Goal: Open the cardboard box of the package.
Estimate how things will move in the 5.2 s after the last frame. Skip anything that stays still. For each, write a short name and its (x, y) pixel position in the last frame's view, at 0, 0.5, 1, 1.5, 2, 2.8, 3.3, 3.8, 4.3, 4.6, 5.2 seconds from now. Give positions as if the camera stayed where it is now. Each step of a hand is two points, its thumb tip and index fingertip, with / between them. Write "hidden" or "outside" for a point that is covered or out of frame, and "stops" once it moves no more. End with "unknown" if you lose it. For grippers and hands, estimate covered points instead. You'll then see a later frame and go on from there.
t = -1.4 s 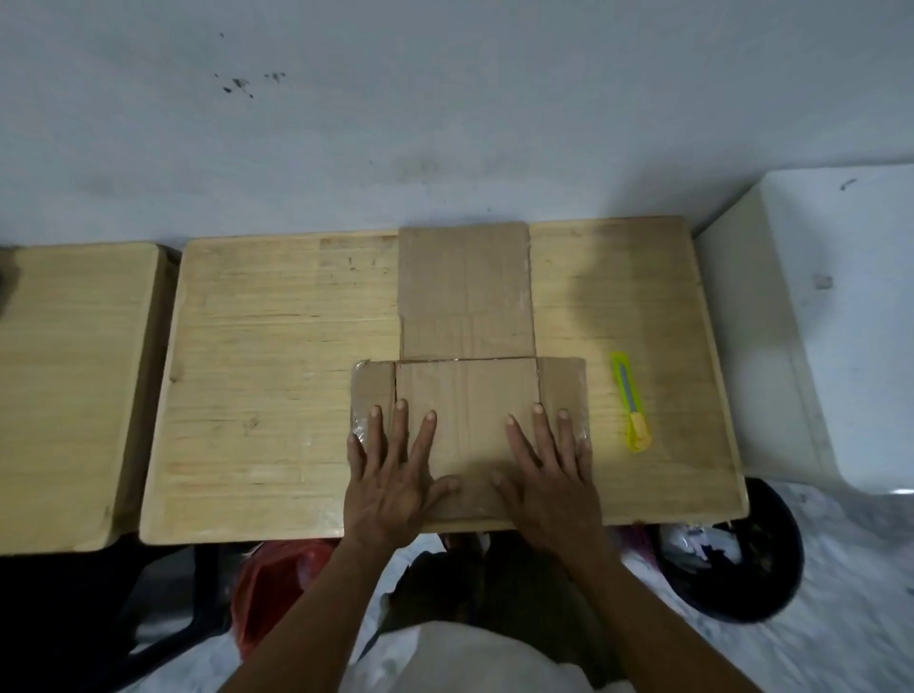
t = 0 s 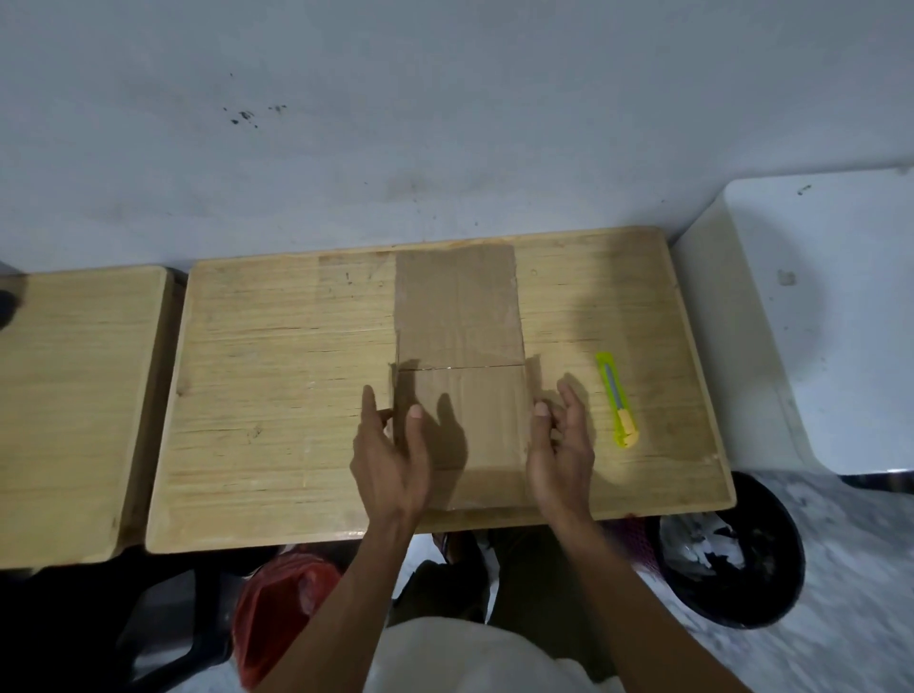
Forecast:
flattened taped brown cardboard box: (460, 383) (459, 382) (460, 378) (460, 375) (462, 422) (472, 446) (471, 460) (472, 447) (467, 415) stops
left hand: (414, 406)/(363, 385) (431, 415)/(417, 392) (395, 386)/(378, 352) (407, 375)/(384, 338) (341, 326)/(389, 334) (419, 371)/(419, 395) (431, 407)/(427, 391) (445, 416)/(417, 381) (447, 400)/(422, 365) stops
right hand: (542, 405)/(562, 377) (509, 417)/(522, 391) (517, 357)/(526, 336) (515, 338)/(530, 319) (571, 318)/(547, 325) (492, 387)/(500, 364) (483, 429)/(504, 378) (488, 419)/(502, 374) (479, 398)/(501, 359) stops

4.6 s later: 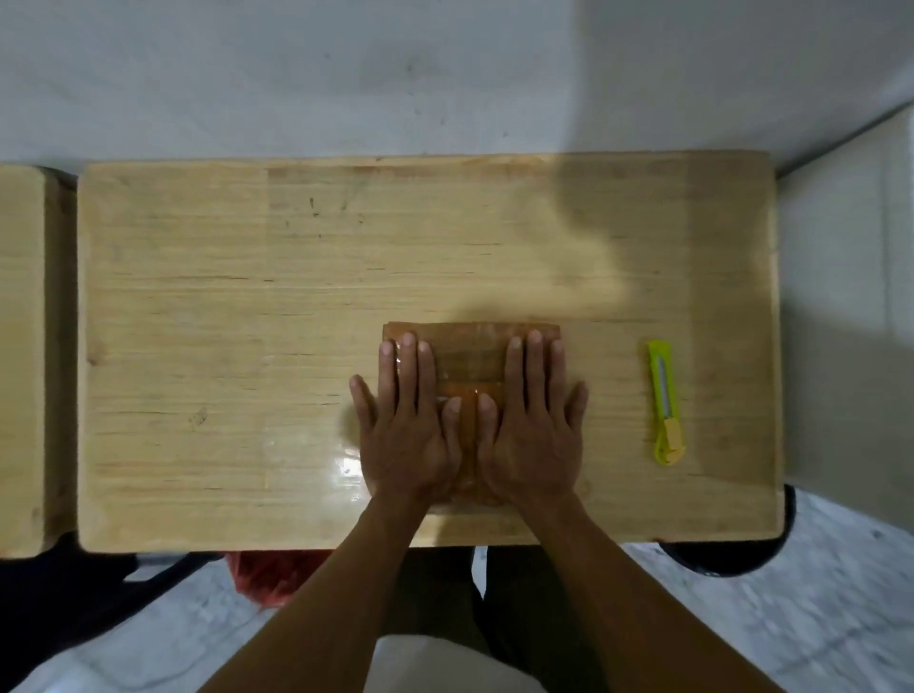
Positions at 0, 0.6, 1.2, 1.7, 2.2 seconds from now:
flattened taped brown cardboard box: (471, 412) (474, 415) (487, 439) (721, 655) outside
left hand: (447, 399)/(415, 347) (451, 397)/(417, 347) (466, 406)/(424, 354) (725, 618)/(685, 519) outside/(893, 690)
right hand: (489, 398)/(525, 346) (487, 396)/(522, 343) (525, 420)/(571, 380) (795, 639)/(876, 589) outside

